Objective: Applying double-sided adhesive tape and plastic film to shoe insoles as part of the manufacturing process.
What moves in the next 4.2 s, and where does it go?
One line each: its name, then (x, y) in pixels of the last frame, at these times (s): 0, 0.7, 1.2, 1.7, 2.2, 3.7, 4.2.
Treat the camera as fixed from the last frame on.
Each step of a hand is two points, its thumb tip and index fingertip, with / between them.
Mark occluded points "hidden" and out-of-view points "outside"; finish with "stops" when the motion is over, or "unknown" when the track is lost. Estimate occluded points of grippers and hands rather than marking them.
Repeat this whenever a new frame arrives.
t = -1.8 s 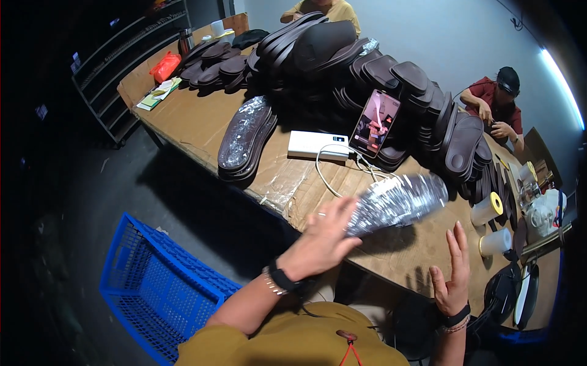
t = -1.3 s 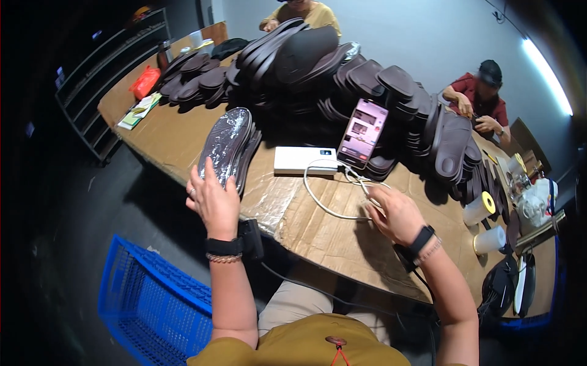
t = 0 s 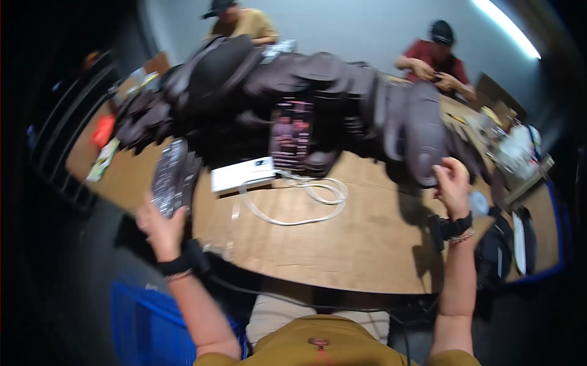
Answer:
brown insole: (424, 134) (386, 247) stops
plastic film roll with yellow tape edge: hidden (446, 176) (447, 179) (430, 224) (412, 245) (392, 265) (389, 265)
left hand: (180, 212)/(149, 191) (372, 333)/(396, 335) outside (375, 344)/(375, 346) (392, 352)/(404, 320) (375, 273)/(370, 228) (377, 274)/(378, 235)
right hand: (436, 167)/(439, 162) (443, 179)/(462, 155) (446, 186)/(458, 173) (429, 245)/(450, 225) (405, 268)/(428, 225) (392, 260)/(393, 226) (406, 249)/(390, 229)

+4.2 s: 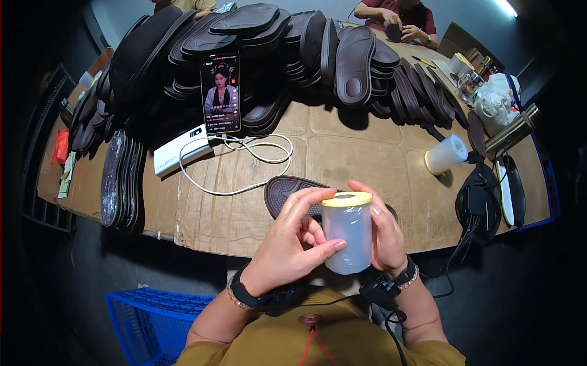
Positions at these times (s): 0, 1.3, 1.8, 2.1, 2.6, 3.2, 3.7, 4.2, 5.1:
plastic film roll with yellow tape edge: (347, 231) (341, 248) (340, 249) (346, 238) (348, 233) (344, 246) (340, 248) (351, 217) (348, 211)
left hand: (337, 241)/(333, 194) (324, 232)/(330, 221) (326, 239)/(331, 225) (323, 228)/(329, 218) (325, 232)/(325, 224) (323, 238)/(335, 226) (326, 241)/(330, 226) (324, 222)/(323, 205) (313, 220)/(315, 207)
right hand: (371, 207)/(350, 184) (348, 222)/(331, 207) (343, 228)/(331, 209) (347, 226)/(348, 195) unknown

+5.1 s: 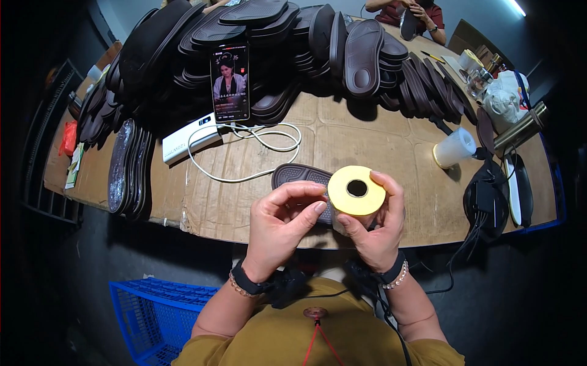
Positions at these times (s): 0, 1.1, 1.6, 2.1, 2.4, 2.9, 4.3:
plastic film roll with yellow tape edge: (355, 199) (351, 200) (353, 199) (350, 209) (347, 224) (365, 221) (346, 260)
left hand: (319, 207)/(322, 194) (320, 205)/(318, 198) (320, 213)/(319, 208) (325, 208)/(321, 205) (319, 207)/(316, 208) (333, 210)/(328, 210) (340, 225)/(334, 222)
right hand: (334, 218)/(371, 174) (326, 220)/(365, 181) (327, 219)/(367, 179) (338, 220)/(367, 180) (352, 218)/(371, 186) (360, 216)/(378, 183) (354, 265)/(347, 219)

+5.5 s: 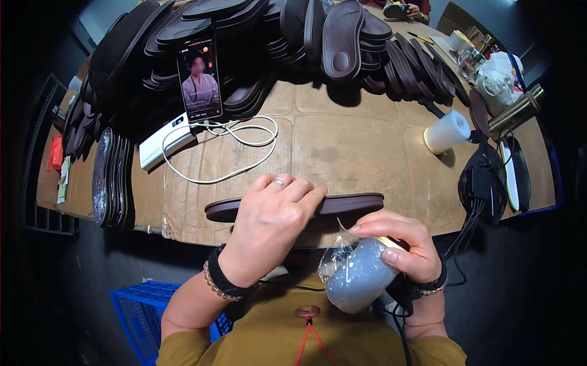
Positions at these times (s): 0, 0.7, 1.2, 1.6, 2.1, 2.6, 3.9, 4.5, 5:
brown insole: (307, 206) (312, 210) (311, 202) (313, 198) (313, 207) (314, 204) (324, 207) stops
plastic film roll with yellow tape edge: (361, 273) (356, 271) (362, 253) (377, 243) (393, 223) stops
left hand: (304, 215)/(318, 192) (315, 233)/(320, 217) (312, 220)/(305, 215) (312, 214)/(304, 211) (319, 212)/(311, 211) (316, 216)/(308, 215) (325, 222)/(313, 224) stops
right hand: (384, 258)/(355, 231) (375, 254)/(346, 231) (371, 259)/(360, 212) (375, 243)/(369, 209) (379, 242)/(368, 213) (379, 247)/(366, 219) (377, 249)/(371, 223) stops

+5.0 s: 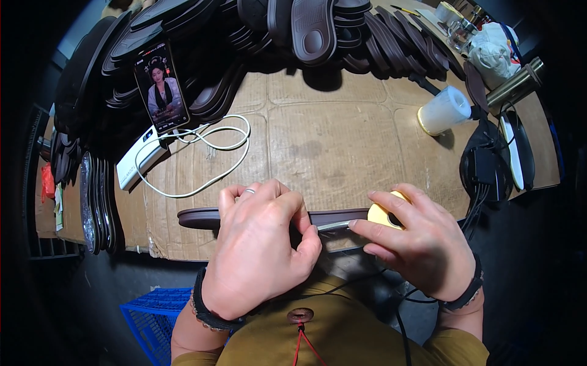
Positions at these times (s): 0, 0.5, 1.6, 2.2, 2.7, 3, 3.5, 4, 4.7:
brown insole: (303, 218) (305, 220) (306, 216) (304, 209) (305, 205) (304, 205) (297, 222) (293, 220) (271, 209)
plastic film roll with yellow tape edge: (388, 221) (389, 225) (386, 230) (382, 230) (383, 230) (383, 229) (384, 238) (388, 248) (385, 233)
left hand: (304, 232)/(294, 232) (307, 234)/(295, 234) (306, 231)/(293, 230) (307, 223)/(291, 221) (311, 213)/(290, 215) (298, 213)/(281, 213) (292, 247)/(324, 221) (287, 244)/(327, 223) (256, 239)/(297, 223)
right hand: (371, 251)/(362, 226) (374, 255)/(364, 231) (372, 245)/(363, 225) (371, 245)/(363, 221) (371, 241)/(362, 218) (372, 239)/(362, 218) (370, 251)/(362, 227) (369, 262)/(379, 214) (364, 224)/(390, 196)

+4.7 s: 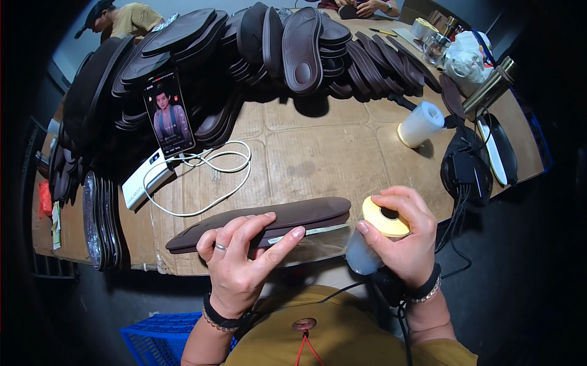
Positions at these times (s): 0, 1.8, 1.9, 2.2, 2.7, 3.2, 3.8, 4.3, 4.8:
brown insole: (275, 221) (277, 223) (278, 224) (277, 225) (273, 217) (271, 212) (274, 210) (253, 230) (242, 251)
plastic film roll with yellow tape edge: (376, 232) (376, 234) (376, 234) (373, 237) (364, 242) (357, 243) (354, 246) (331, 262) (315, 281)
left hand: (263, 249)/(300, 229) (267, 251)/(300, 230) (267, 251)/(299, 230) (268, 251)/(296, 231) (261, 241)/(280, 227) (260, 231)/(281, 220) (243, 241)/(238, 193) (234, 260)/(252, 183) (250, 294)/(276, 183)
right hand: (357, 227)/(377, 201) (361, 223)/(381, 201) (361, 223)/(381, 201) (355, 224)/(375, 205) (352, 221)/(363, 198) (355, 208)/(340, 188) (337, 217)/(330, 179) (301, 254)/(294, 196) (290, 289)/(261, 217)

